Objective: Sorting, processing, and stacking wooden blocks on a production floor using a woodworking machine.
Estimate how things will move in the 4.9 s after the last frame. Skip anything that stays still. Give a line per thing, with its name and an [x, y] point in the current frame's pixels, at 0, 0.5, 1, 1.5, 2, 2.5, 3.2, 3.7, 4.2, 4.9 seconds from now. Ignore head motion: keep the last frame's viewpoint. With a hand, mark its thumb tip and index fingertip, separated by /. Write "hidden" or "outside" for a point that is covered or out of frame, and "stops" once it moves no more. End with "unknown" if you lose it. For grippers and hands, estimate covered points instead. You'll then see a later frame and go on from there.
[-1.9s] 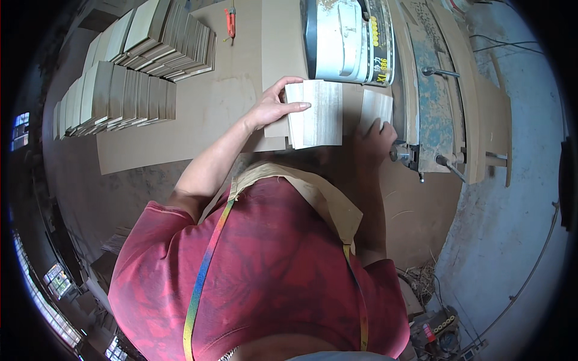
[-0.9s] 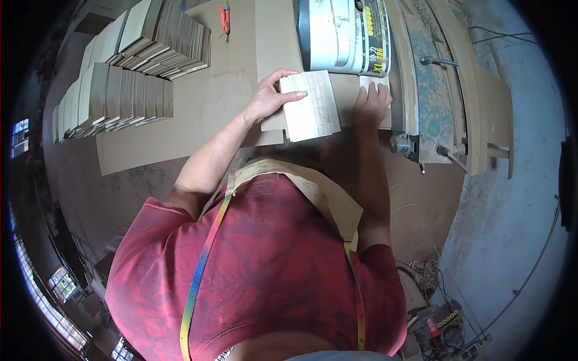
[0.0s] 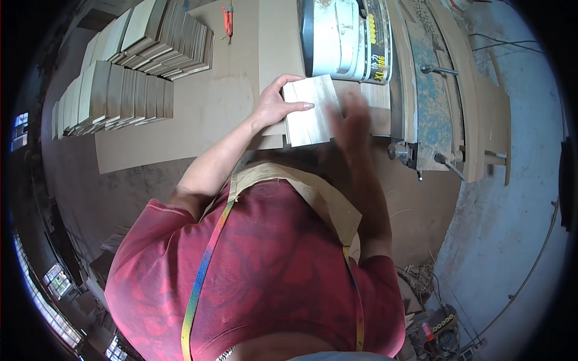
left hand: [306, 102]/[303, 83] [304, 100]/[304, 82] [304, 104]/[298, 80] [293, 105]/[295, 86] [307, 97]/[301, 80] [291, 96]/[292, 82] [302, 104]/[301, 84] [299, 100]/[295, 83] [296, 103]/[297, 89] [299, 98]/[294, 89]
right hand: [327, 109]/[342, 93] [331, 134]/[346, 118] [343, 103]/[356, 92] [359, 123]/[372, 112] [314, 125]/[335, 106] [357, 96]/[369, 85] [342, 136]/[362, 122] [341, 93]/[353, 87] [359, 122]/[374, 111] [351, 135]/[373, 124]

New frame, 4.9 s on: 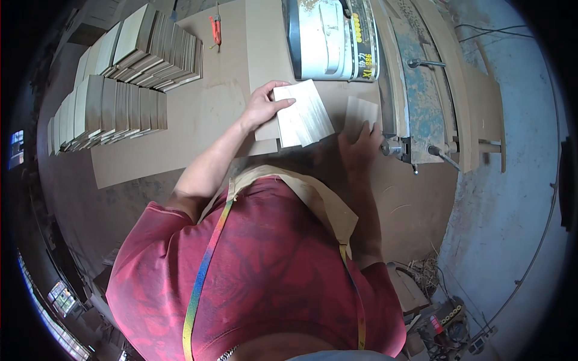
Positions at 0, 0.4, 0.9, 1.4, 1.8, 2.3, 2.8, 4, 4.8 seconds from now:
stack of thin wooden boards: [303, 114] [308, 111] [303, 119] [308, 116] [299, 119] [316, 108] [317, 109] [307, 115] [311, 113]
left hand: [291, 100]/[286, 91] [304, 96]/[296, 89] [294, 107]/[297, 98] [304, 100]/[303, 93] [293, 102]/[295, 96] [305, 96]/[306, 84] [307, 94]/[305, 80] [300, 103]/[295, 94] [291, 86]/[298, 89]
right hand: [344, 135]/[365, 123] [338, 96]/[350, 85] [352, 123]/[364, 112] [318, 131]/[338, 115] [347, 109]/[359, 99] [310, 125]/[332, 110] [336, 97]/[352, 87] [346, 126]/[361, 116] [305, 128]/[319, 114]

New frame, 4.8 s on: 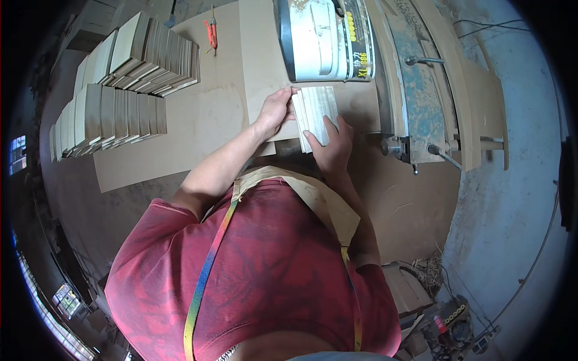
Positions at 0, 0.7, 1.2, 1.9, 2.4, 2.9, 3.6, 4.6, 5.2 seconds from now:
stack of thin wooden boards: [316, 117] [322, 123] [325, 126] [318, 124] [308, 128] [308, 134] [321, 120] [323, 127] [317, 133]
left hand: [294, 91]/[301, 94] [308, 111]/[305, 104] [311, 114]/[312, 105] [310, 106]/[304, 105] [306, 109]/[300, 111] [307, 106]/[304, 108] [302, 108]/[303, 99] [309, 105]/[306, 107] [310, 108]/[302, 114]
right hand: [312, 132]/[324, 118] [331, 118]/[347, 104] [356, 136]/[368, 125] [343, 135]/[358, 124] [324, 129]/[332, 112] [329, 138]/[338, 121] [355, 111]/[364, 104] [354, 100]/[364, 91] [349, 132]/[360, 120]

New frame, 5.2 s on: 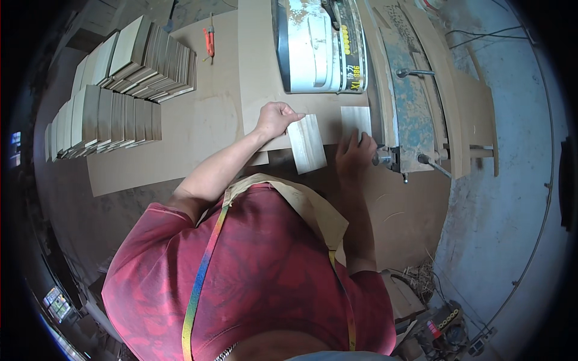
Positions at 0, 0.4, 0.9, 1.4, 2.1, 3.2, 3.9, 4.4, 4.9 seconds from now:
thin pale wooden board: [356, 124] [358, 106] hidden hidden hidden hidden hidden hidden hidden
thin pale wooden board: hidden [314, 142] [376, 118] [402, 122] [406, 109] hidden hidden hidden hidden
left hand: [301, 118]/[293, 124] [305, 114]/[299, 122] [326, 123]/[323, 132] [297, 147]/[300, 150] [255, 196]/[257, 197] [198, 235]/[203, 236] [174, 219]/[177, 222] [131, 167]/[134, 171] [150, 98]/[149, 103]
right hand: [339, 144]/[351, 132] [327, 134]/[339, 119] [365, 132]/[377, 124] [403, 142]/[408, 135] [285, 150]/[280, 144] [218, 167]/[219, 162] [213, 146]/[220, 144] [198, 103]/[204, 104] [237, 90]/[241, 92]

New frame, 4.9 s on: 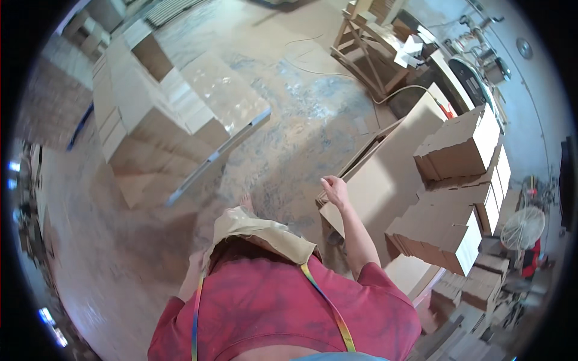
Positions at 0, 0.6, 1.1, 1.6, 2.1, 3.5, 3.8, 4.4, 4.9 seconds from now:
bundle of pale wooden boards: [408, 54] [408, 54] [408, 54] [398, 56] [403, 44] [404, 20] [405, 17] [407, 4] [402, 8]
left hand: [203, 243]/[204, 248] [231, 145]/[231, 147] [246, 116]/[244, 120] [285, 65]/[290, 67] [369, 84]/[364, 78] [367, 99]/[361, 114] [365, 99]/[359, 111] [367, 93]/[362, 102] [366, 89]/[363, 95]
right hand: [322, 181]/[322, 180] [345, 152]/[339, 157] [371, 123]/[361, 136] [372, 129]/[365, 135] [358, 133]/[357, 133] [395, 119]/[398, 125] [389, 112]/[390, 117] [386, 115]/[388, 120] [384, 104]/[382, 109]

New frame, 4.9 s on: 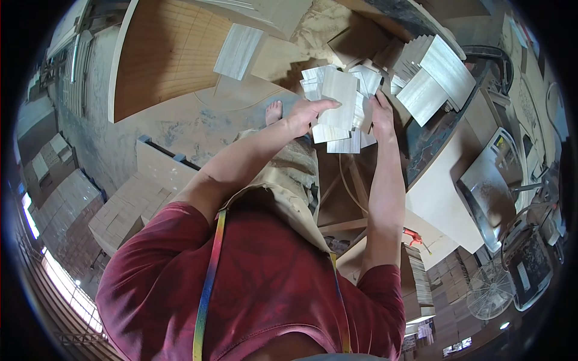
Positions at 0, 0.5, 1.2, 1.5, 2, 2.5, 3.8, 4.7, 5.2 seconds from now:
bundle of pale wooden boards: [339, 106] [322, 114] [401, 126] [429, 125] [417, 141] [429, 142] [302, 92] [294, 109] [269, 87]
left hand: [334, 107]/[334, 106] [315, 111]/[320, 104] [388, 126]/[392, 121] [410, 123]/[434, 69] [401, 137]/[432, 108] [413, 136]/[431, 116] [274, 74]/[281, 78] [284, 87]/[289, 95] [269, 64]/[278, 69]
right hand: [371, 97]/[370, 93] [349, 118]/[342, 115] [369, 140]/[390, 134] [420, 154]/[447, 145] [411, 164]/[436, 160] [421, 167]/[445, 166] [327, 85]/[325, 79] [303, 77]/[297, 77] [268, 82]/[281, 92]

